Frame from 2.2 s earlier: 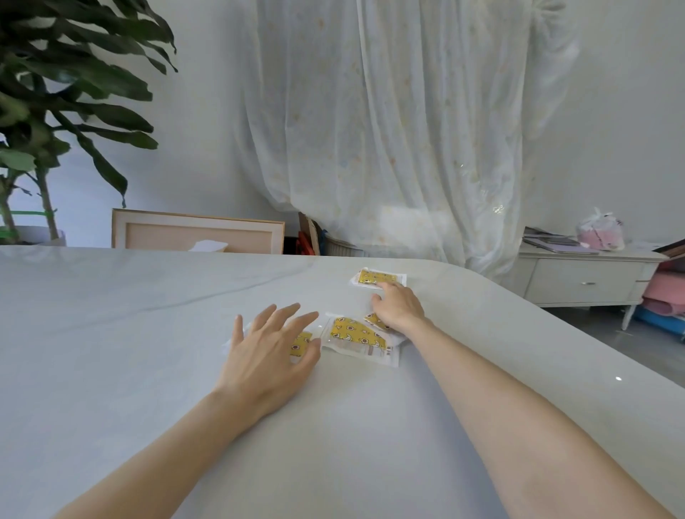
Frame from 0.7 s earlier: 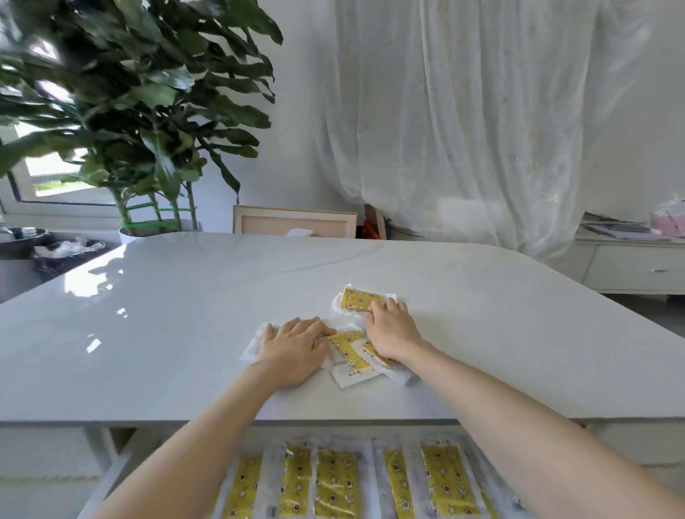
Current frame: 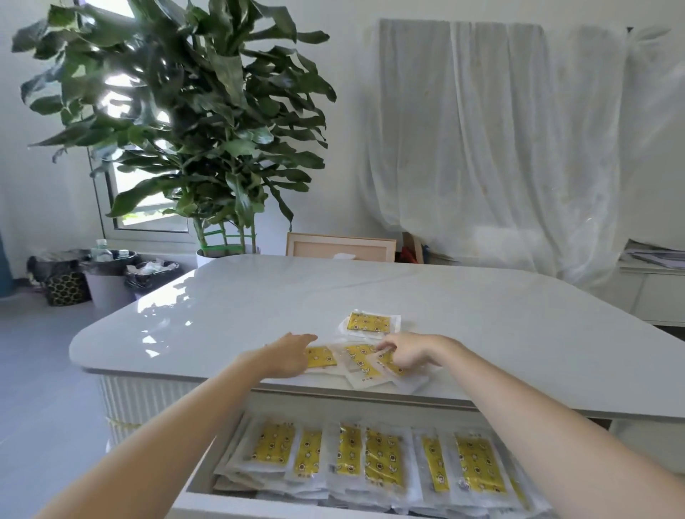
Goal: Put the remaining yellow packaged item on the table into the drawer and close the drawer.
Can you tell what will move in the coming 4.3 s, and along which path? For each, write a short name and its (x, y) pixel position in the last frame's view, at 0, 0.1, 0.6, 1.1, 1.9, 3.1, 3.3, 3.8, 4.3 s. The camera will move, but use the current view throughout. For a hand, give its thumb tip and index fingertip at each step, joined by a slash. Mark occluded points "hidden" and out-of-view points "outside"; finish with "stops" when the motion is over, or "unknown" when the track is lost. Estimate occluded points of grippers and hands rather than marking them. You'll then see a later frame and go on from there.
yellow packet in clear wrapper: (318, 357) (318, 358) (310, 365) (299, 366) (300, 366) (411, 459) (412, 463) (430, 485) (430, 485)
bunch of yellow packets: (378, 363) (379, 364) (402, 351) (359, 354) (361, 363) (494, 475) (504, 475) (498, 450) (491, 459)
left hand: (300, 355)/(314, 336) (303, 358)/(313, 349) (309, 368)/(304, 355) (319, 364)/(295, 346) (309, 370)/(285, 353) (388, 452)/(391, 455) (393, 450)/(378, 432) (475, 460)/(441, 445) (437, 449)/(425, 433)
right hand: (397, 357)/(374, 344) (409, 372)/(380, 350) (394, 356)/(402, 343) (349, 345)/(372, 334) (344, 363)/(370, 321) (491, 473)/(495, 468) (506, 478)/(506, 475) (500, 440)/(505, 440) (520, 467)/(528, 463)

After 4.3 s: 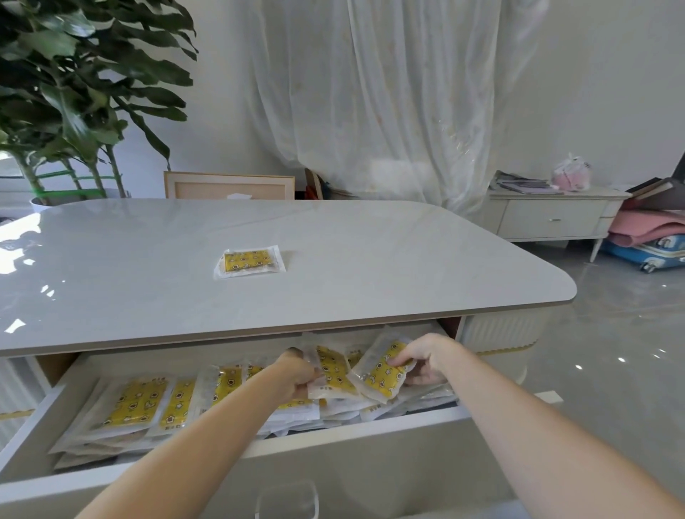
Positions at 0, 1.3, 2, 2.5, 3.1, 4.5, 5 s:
bunch of yellow packets: (364, 369) (362, 378) (360, 377) (361, 379) (361, 388) hidden hidden
yellow packet in clear wrapper: (249, 260) (249, 260) (249, 260) (249, 260) (249, 260) (195, 295) (192, 309)
left hand: (319, 371)/(311, 359) (326, 422)/(343, 369) (330, 424)/(340, 365) (334, 426)/(338, 368) (299, 356)/(303, 344) (150, 310)/(163, 283) (141, 318)/(161, 305)
right hand: (388, 370)/(395, 365) (411, 417)/(370, 362) (375, 419)/(365, 356) (373, 422)/(366, 361) (356, 337)/(348, 332) (199, 301)/(192, 303) (162, 312)/(197, 299)

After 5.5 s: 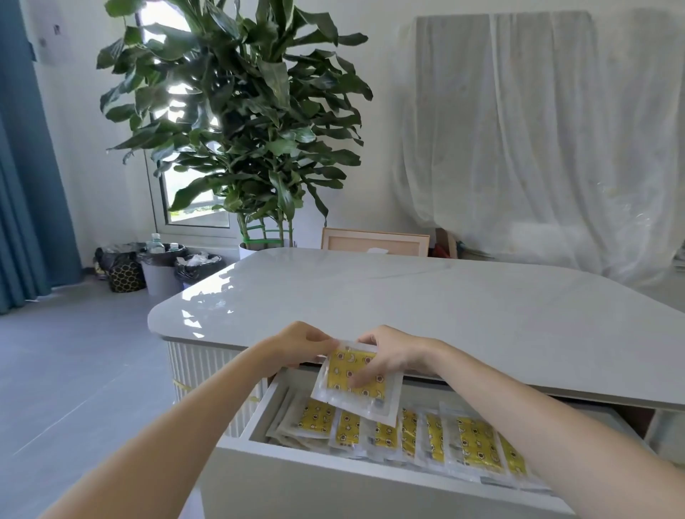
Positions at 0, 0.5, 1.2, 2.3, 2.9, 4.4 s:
yellow packet in clear wrapper: (358, 378) (341, 396) (345, 423) (337, 424) (337, 424) hidden
white table drawer: (423, 469) (423, 469) (423, 469) (423, 469) (455, 510) (438, 426)
left hand: (340, 339)/(337, 342) (329, 358)/(318, 358) (314, 390)/(324, 380) (321, 405)/(330, 399) (377, 496)/(379, 465) (362, 380)/(379, 340)
right hand: (348, 385)/(349, 366) (335, 395)/(344, 383) (349, 403)/(345, 397) (384, 415)/(375, 404) (444, 505)/(441, 486) (445, 392)/(424, 356)

